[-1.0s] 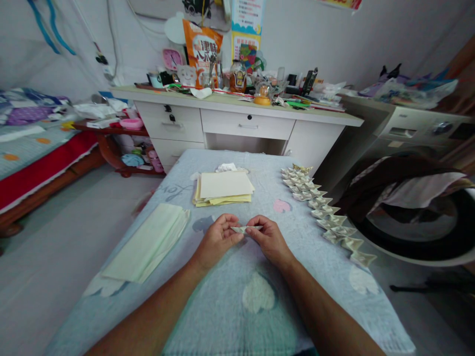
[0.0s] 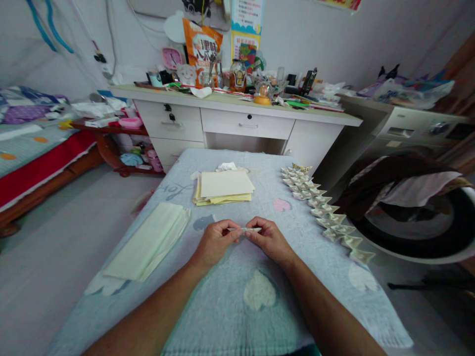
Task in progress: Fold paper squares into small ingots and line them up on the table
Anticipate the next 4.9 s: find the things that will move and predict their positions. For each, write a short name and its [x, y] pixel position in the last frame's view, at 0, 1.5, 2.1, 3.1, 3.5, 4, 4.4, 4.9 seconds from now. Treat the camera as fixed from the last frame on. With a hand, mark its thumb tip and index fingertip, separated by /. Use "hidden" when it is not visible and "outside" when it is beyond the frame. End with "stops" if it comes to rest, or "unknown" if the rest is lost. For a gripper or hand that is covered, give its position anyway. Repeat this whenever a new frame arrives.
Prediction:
right hand: [246, 233]/[247, 234] [247, 229]/[247, 237] [246, 231]/[245, 237] [247, 230]/[247, 231] [248, 229]/[248, 224] [245, 235]/[247, 229] stops

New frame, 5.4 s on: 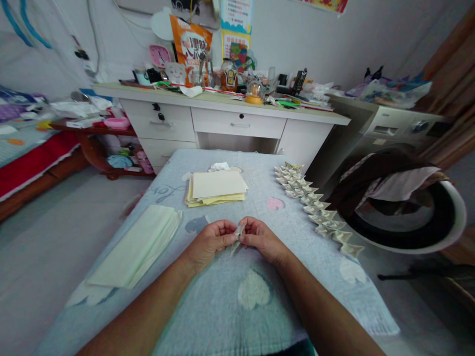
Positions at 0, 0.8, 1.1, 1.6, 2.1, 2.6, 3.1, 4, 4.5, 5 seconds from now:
left hand: [239, 236]/[236, 230] [238, 245]/[239, 239] [238, 247]/[236, 245] [239, 242]/[235, 244] [239, 233]/[237, 234] [237, 229]/[238, 232] [239, 235]/[238, 230] [238, 238]/[238, 232] stops
right hand: [238, 239]/[241, 231] [238, 245]/[241, 233] [239, 246]/[241, 234] [242, 238]/[240, 224] [243, 232]/[244, 226] [246, 227]/[246, 229] [251, 226]/[250, 229] unknown

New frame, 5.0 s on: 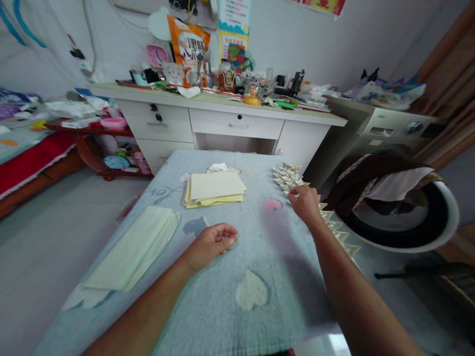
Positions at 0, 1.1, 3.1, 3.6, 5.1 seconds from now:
right hand: [292, 195]/[291, 196] [296, 202]/[295, 204] [210, 198]/[208, 197] [202, 199]/[201, 200] [234, 217]/[229, 219]

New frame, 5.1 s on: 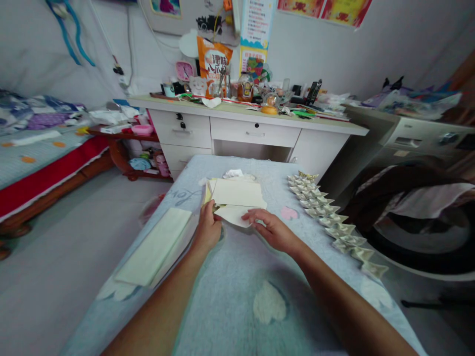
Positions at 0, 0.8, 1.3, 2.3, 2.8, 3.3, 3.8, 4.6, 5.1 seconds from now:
cream paper sheet with printed side: [234, 215] [259, 239] [259, 241] [259, 239] [267, 241] [262, 239] [258, 237] stops
left hand: [217, 221]/[215, 200] [238, 250]/[254, 243] [240, 253]/[256, 248] [245, 232]/[239, 232] [249, 236]/[250, 233] [241, 254]/[248, 254] [247, 245]/[240, 217] [253, 252]/[263, 244] [254, 253]/[263, 243]
right hand: [252, 224]/[248, 226] [277, 266]/[265, 233] [279, 260]/[262, 245] [279, 235]/[283, 217] [288, 233]/[286, 228] [279, 248]/[274, 249] [277, 240]/[278, 229] [274, 241]/[273, 231] [274, 239]/[269, 235]

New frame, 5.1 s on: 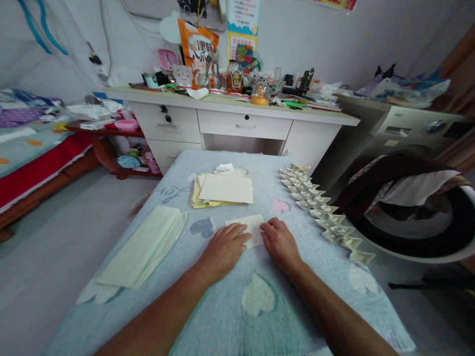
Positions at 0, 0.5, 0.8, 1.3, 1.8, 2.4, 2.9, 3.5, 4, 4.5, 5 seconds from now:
cream paper sheet with printed side: [247, 231] [246, 233] [245, 234] [246, 233] [244, 241] [243, 243] [243, 247] [243, 250] stops
left hand: [244, 248]/[253, 237] [237, 233]/[232, 219] [236, 234]/[233, 223] [240, 233]/[239, 223] [236, 225]/[234, 235] [233, 223]/[230, 235] [234, 223]/[231, 233] [237, 226]/[230, 236] [236, 228]/[233, 235] [236, 228]/[233, 236] [233, 230]/[230, 233]
right hand: [264, 233]/[259, 229] [261, 235]/[260, 227] [261, 235]/[260, 224] [264, 231]/[267, 203] [254, 232]/[257, 236] [251, 236]/[255, 242] [251, 236]/[256, 243] [247, 237]/[254, 245] [249, 234]/[255, 244] [248, 235]/[256, 246] [246, 238]/[250, 243]

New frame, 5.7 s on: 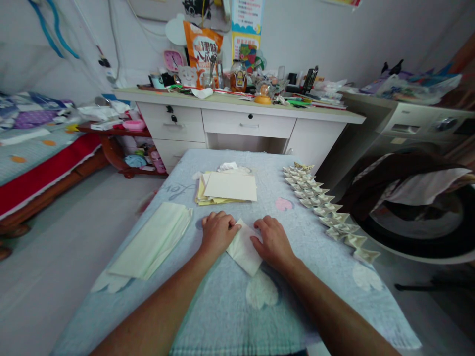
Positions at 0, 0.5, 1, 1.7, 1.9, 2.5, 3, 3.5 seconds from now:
right hand: [254, 237]/[254, 231] [248, 245]/[239, 231] [248, 246]/[240, 232] [248, 245]/[241, 231] [247, 247]/[238, 233] [246, 248]/[238, 232] [245, 248]/[237, 231] [241, 251]/[237, 228]

